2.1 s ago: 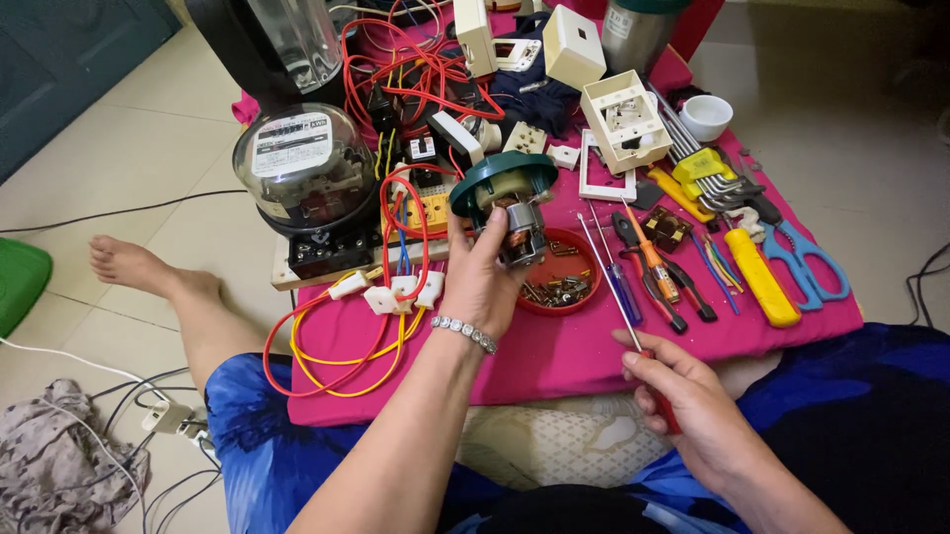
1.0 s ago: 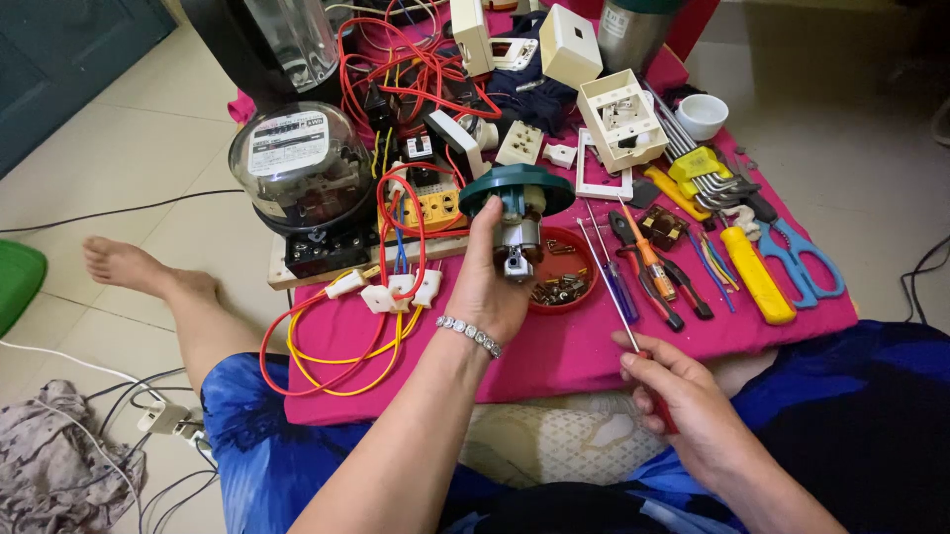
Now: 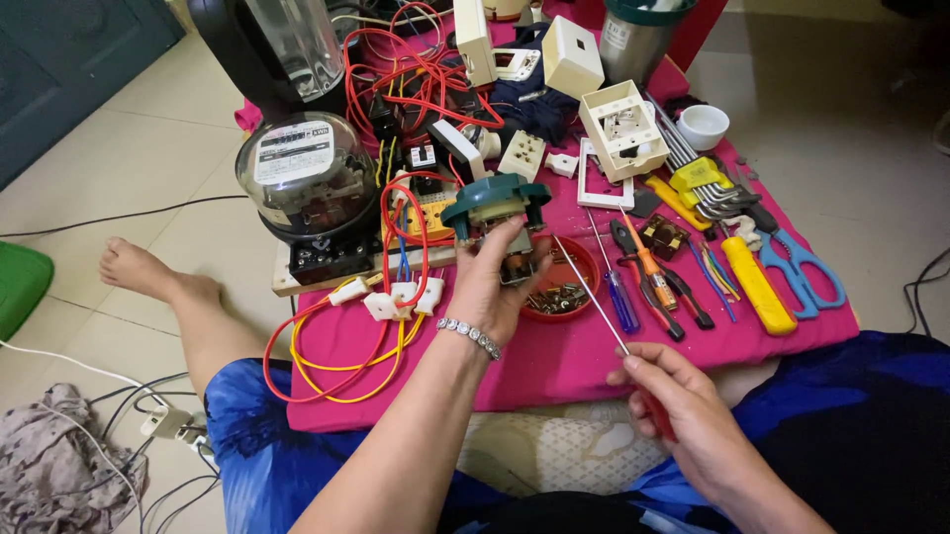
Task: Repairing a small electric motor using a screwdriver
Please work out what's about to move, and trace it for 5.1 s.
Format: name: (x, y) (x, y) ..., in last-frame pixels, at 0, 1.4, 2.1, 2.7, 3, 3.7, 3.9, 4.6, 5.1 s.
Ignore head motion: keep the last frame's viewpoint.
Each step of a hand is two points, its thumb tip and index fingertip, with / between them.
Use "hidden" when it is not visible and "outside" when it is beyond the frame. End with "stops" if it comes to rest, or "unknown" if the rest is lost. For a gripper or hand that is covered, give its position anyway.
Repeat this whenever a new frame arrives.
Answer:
left hand: (518, 224)/(497, 221) (509, 226)/(485, 234) (506, 226)/(488, 232) (506, 225)/(490, 233) (505, 226)/(488, 230) (504, 225)/(488, 231) (507, 225)/(490, 231) (509, 229)/(485, 234) (507, 223)/(474, 227)
right hand: (636, 360)/(618, 354) (651, 351)/(617, 341) (652, 353)/(614, 340) (651, 350)/(613, 340) (651, 351)/(614, 342) (651, 350)/(610, 340) (650, 350)/(609, 341) (642, 354)/(610, 340) (632, 354)/(610, 327)

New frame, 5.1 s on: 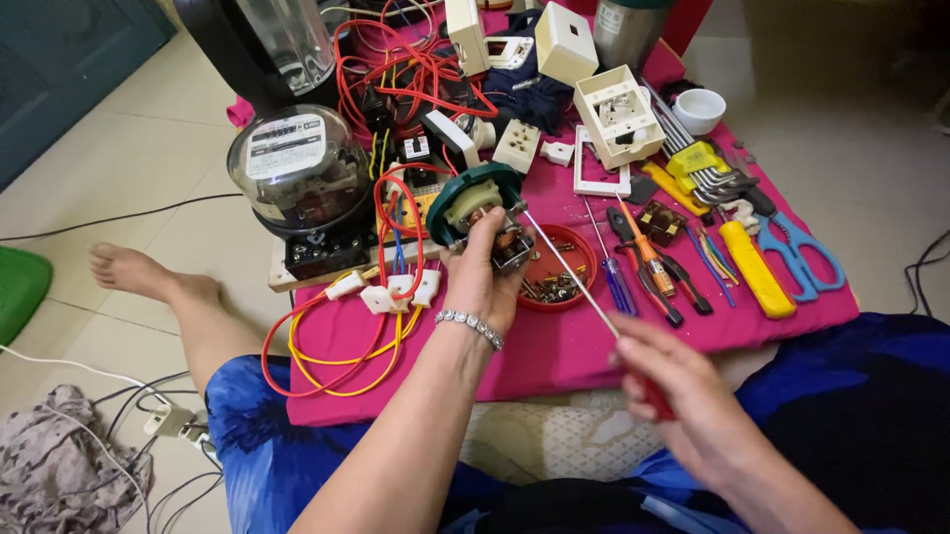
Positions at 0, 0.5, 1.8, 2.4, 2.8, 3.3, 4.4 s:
right hand: (628, 346)/(605, 319) (624, 359)/(622, 320) (625, 355)/(598, 326) (646, 343)/(627, 357) (619, 355)/(609, 330) (617, 369)/(606, 329) (631, 355)/(605, 355)

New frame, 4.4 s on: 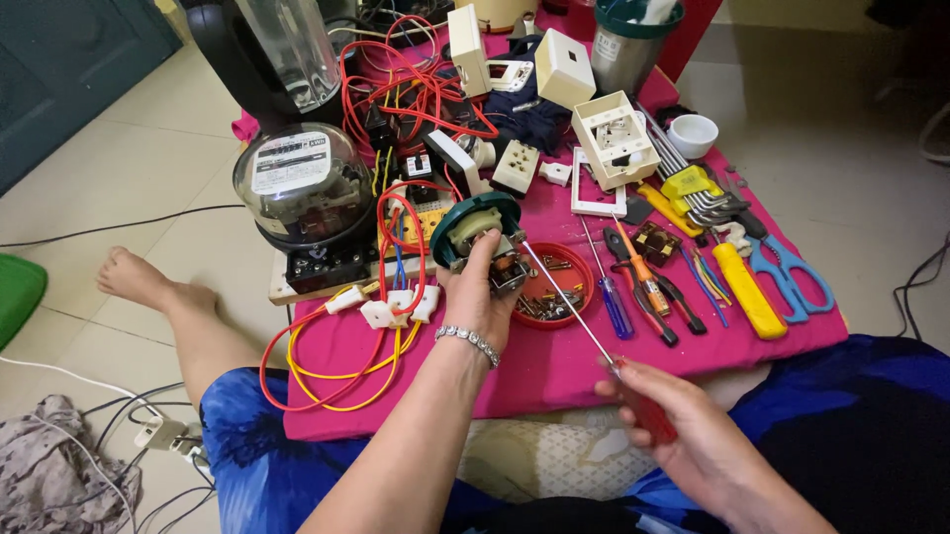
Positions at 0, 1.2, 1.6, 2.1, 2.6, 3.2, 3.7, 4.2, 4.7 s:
long red-handled screwdriver: (607, 357) (616, 359) (616, 361) (620, 358) (627, 357) (616, 365) (615, 364) (624, 363) (624, 361)
right hand: (631, 370)/(605, 369) (639, 374)/(615, 355) (637, 375)/(614, 356) (633, 377)/(619, 350) (637, 378)/(622, 345) (638, 376)/(614, 361) (635, 383)/(616, 364) (634, 387)/(620, 359) (651, 372)/(623, 367)

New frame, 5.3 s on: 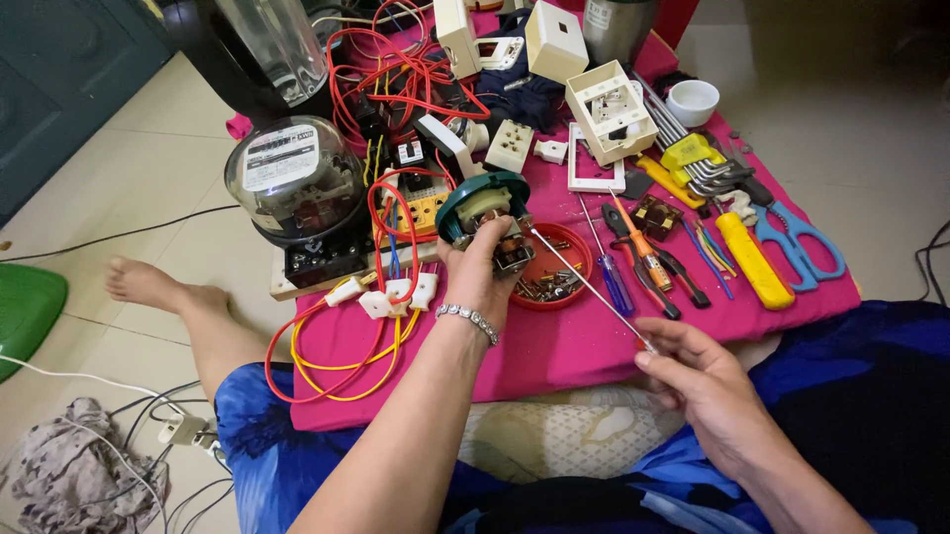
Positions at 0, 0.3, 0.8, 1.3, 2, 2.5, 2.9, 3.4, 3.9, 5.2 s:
small electric motor: (503, 243) (504, 243) (503, 247) (492, 251) (488, 254) (490, 256) (490, 257) (493, 258) (496, 258) (553, 260)
round green plastic motor cover: (481, 200) (482, 200) (482, 202) (470, 207) (467, 209) (469, 210) (470, 212) (471, 213) (474, 214) (534, 212)
long red-handled screwdriver: (637, 334) (634, 334) (643, 335) (632, 331) (648, 322) (650, 317) (655, 316) (655, 317) (659, 317) (642, 272)
small screw with washer: (528, 225) (530, 227) (545, 239) (528, 253) (548, 243) (557, 235) (560, 232) (562, 233) (563, 240) hidden
left hand: (502, 225)/(464, 218) (503, 224)/(464, 217) (502, 227)/(461, 219) (487, 232)/(459, 225) (485, 236)/(453, 226) (486, 238)/(451, 228) (488, 238)/(454, 225) (488, 239)/(443, 229) (491, 239)/(459, 232) (560, 226)/(522, 224)
right hand: (645, 360)/(633, 328) (647, 358)/(631, 330) (650, 359)/(638, 330) (648, 353)/(636, 328) (658, 340)/(652, 321) (660, 334)/(657, 317) (666, 332)/(663, 317) (665, 336)/(663, 319) (667, 337)/(669, 319) (613, 278)/(619, 284)

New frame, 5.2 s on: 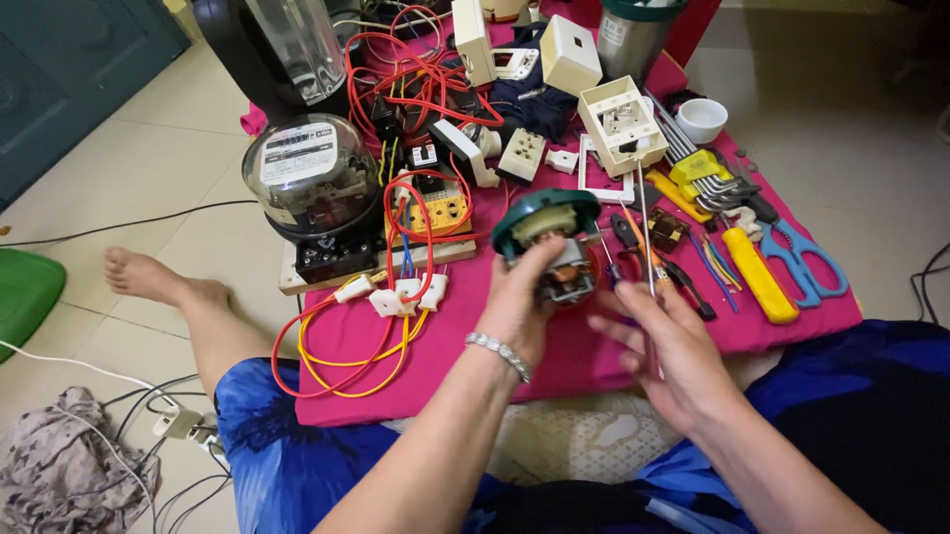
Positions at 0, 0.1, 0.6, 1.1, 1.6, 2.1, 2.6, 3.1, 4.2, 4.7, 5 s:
small electric motor: (563, 264) (577, 265) (594, 270) (579, 290) (580, 291) (581, 293) (581, 293) (582, 295) (633, 294) stops
round green plastic motor cover: (545, 217) (560, 218) (570, 222) (539, 249) (535, 248) (536, 251) (539, 251) (538, 255) (507, 234) (533, 211) (543, 240)
long red-handled screwdriver: (650, 279) (638, 270) (633, 260) (622, 251) (627, 241) (625, 241) (627, 244) (628, 245) (681, 279) stops
left hand: (571, 230)/(531, 228) (584, 243)/(540, 236) (584, 239)/(541, 241) (574, 247)/(560, 209) (577, 258)/(553, 217) (577, 255)/(557, 223) (577, 250)/(557, 225) (581, 254)/(557, 225) (452, 195)/(484, 214) (503, 204)/(497, 205) (490, 232)/(497, 241)
right hand: (622, 284)/(627, 291) (611, 258)/(616, 273) (604, 251)/(621, 265) (576, 294)/(595, 268) (571, 287)/(598, 264) (576, 295)/(599, 270) (578, 292)/(601, 270) (579, 294)/(602, 274) (647, 283)/(657, 279) (644, 293)/(655, 285) (654, 292)/(662, 285)

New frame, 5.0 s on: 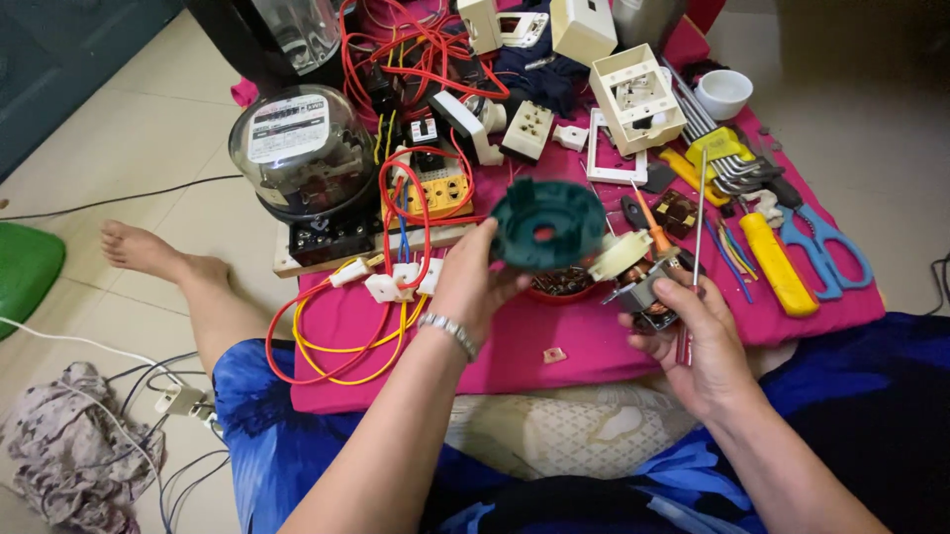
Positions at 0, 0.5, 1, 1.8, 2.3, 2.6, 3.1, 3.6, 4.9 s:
small electric motor: (646, 283) (642, 289) (644, 288) (644, 287) (643, 289) (640, 287) (611, 293) (594, 305) (629, 292)
round green plastic motor cover: (546, 227) (462, 330) (463, 321) (430, 328) stops
long red-handled screwdriver: (696, 270) (693, 272) (693, 277) (696, 274) (694, 277) (693, 274) (664, 246) (642, 248) (684, 272)
left hand: (492, 216)/(500, 225) (447, 277)/(450, 285) (497, 304)/(474, 277) (547, 301)/(535, 293) (524, 247)/(529, 237) (522, 248)/(530, 234) (600, 270)/(592, 232) (594, 241)/(588, 229) (513, 243)/(531, 230)
right hand: (663, 282)/(671, 275) (662, 286)/(669, 280) (664, 284)/(671, 279) (666, 285)/(673, 279) (664, 286)/(672, 279) (661, 283)/(669, 276) (613, 298)/(637, 267) (598, 312)/(615, 280) (649, 285)/(655, 276)

